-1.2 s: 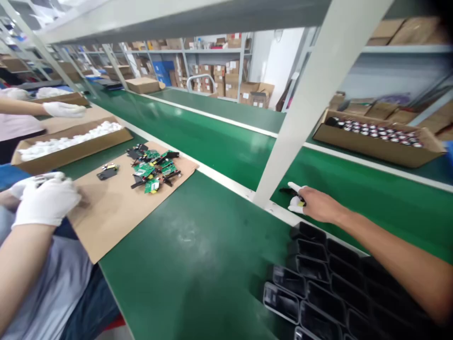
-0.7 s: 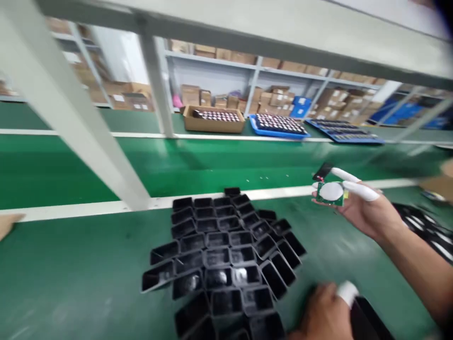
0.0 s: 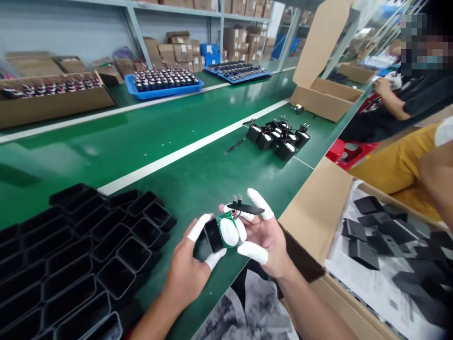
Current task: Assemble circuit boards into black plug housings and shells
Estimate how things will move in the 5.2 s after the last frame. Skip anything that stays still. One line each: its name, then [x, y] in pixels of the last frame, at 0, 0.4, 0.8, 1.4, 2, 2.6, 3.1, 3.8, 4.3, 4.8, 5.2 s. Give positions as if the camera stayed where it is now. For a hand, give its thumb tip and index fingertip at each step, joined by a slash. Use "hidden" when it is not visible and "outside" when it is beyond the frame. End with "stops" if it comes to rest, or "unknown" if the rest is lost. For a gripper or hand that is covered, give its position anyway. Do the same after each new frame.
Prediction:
green circuit board with white pad and black plug cap: [229, 230] [221, 239] [211, 244] outside hidden hidden hidden [245, 248] [223, 244] [218, 248] [218, 251]
black plug housing: [211, 236] [204, 242] [200, 245] outside hidden hidden hidden [216, 244] [210, 250] [209, 251] [208, 254]
left hand: [220, 246]/[207, 216] [223, 257]/[206, 216] [220, 259]/[205, 219] outside unknown
right hand: [238, 250]/[251, 185] [232, 265]/[238, 205] [222, 278]/[229, 208] outside unknown

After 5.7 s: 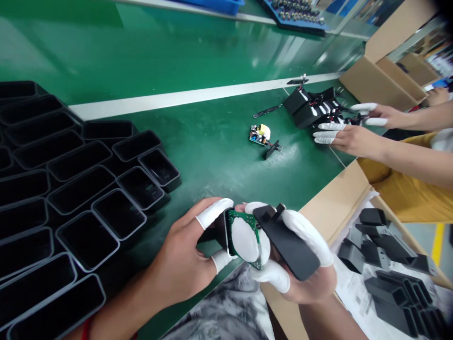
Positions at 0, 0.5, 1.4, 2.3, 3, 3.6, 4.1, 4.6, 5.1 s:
black plug housing: [220, 231] [221, 232] [226, 244] hidden hidden hidden hidden hidden hidden
left hand: [228, 242]/[232, 207] [228, 243]/[232, 207] [234, 253]/[253, 210] unknown

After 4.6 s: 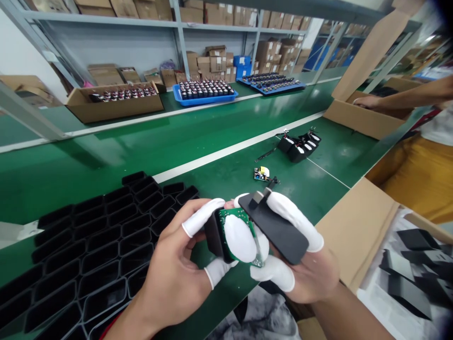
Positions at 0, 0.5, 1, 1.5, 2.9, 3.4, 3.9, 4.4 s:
green circuit board with white pad and black plug cap: [241, 237] [241, 238] [238, 237] [239, 238] [236, 243] [237, 248] [238, 242] [235, 229]
black plug housing: [216, 235] [217, 236] [218, 236] [218, 235] [221, 241] [220, 244] [225, 241] [229, 233]
left hand: [234, 254]/[235, 207] [233, 249]/[237, 208] [234, 251]/[237, 211] [236, 249]/[237, 210] [231, 259]/[243, 220] [235, 261]/[244, 218] [246, 260]/[240, 213] [241, 247]/[234, 214]
right hand: [256, 272]/[255, 198] [254, 279]/[251, 207] [248, 269]/[245, 210] [249, 277]/[243, 211] [252, 286]/[260, 222] [244, 283]/[256, 211] [243, 254]/[242, 206] [241, 232]/[229, 209]

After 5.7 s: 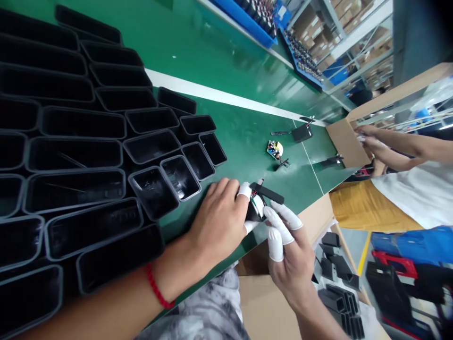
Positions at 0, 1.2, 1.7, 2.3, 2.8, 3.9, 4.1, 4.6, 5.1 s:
green circuit board with white pad and black plug cap: [258, 204] [256, 206] [254, 205] [262, 184] [313, 187] hidden hidden [235, 73] [236, 66]
black plug housing: [252, 210] [250, 210] [248, 210] [268, 206] [291, 191] [250, 150] [242, 143] [230, 88] [229, 77]
left hand: [246, 217]/[246, 195] [240, 213]/[242, 208] [239, 212]/[241, 205] [257, 220]/[257, 183] [245, 212]/[250, 183] [237, 219]/[240, 217] [240, 222]/[238, 219] [235, 213]/[237, 211] [230, 213]/[236, 206]
right hand: [270, 236]/[270, 212] [263, 233]/[265, 203] [253, 231]/[261, 202] [277, 195]/[262, 194] [287, 202]/[300, 187] [262, 153]/[256, 144] [254, 142]/[254, 132] [228, 84]/[234, 77] [230, 69]/[236, 67]

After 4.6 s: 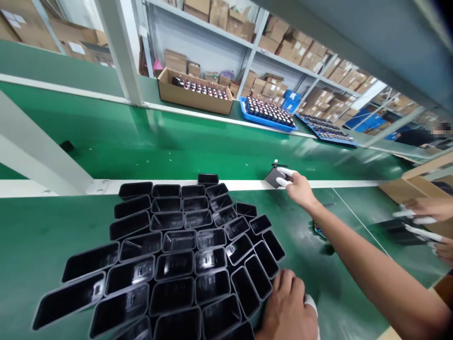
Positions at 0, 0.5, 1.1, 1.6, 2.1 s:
black plug housing: [275, 178] [272, 168] [278, 172] hidden hidden
left hand: [302, 306]/[304, 303] [293, 303]/[299, 293] unknown
right hand: [274, 177]/[276, 169] [273, 165]/[276, 162] [278, 168]/[280, 165] unknown

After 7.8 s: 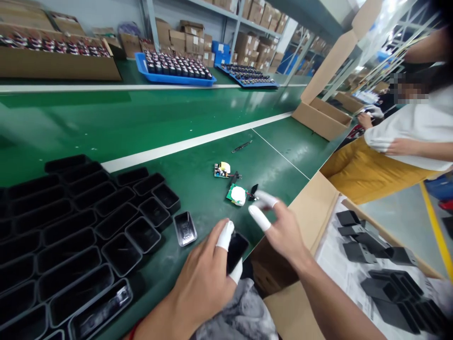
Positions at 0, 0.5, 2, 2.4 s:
green circuit board with white pad and black plug cap: [237, 195] [248, 193] [239, 235] [240, 237]
black plug housing: [236, 249] [225, 235] stops
left hand: [224, 251]/[231, 220] [224, 249]/[217, 204] [231, 246]/[228, 215] [230, 248]/[228, 214]
right hand: [246, 211]/[246, 206] [249, 205]/[252, 182] [247, 251]/[236, 225] [259, 239]/[253, 243]

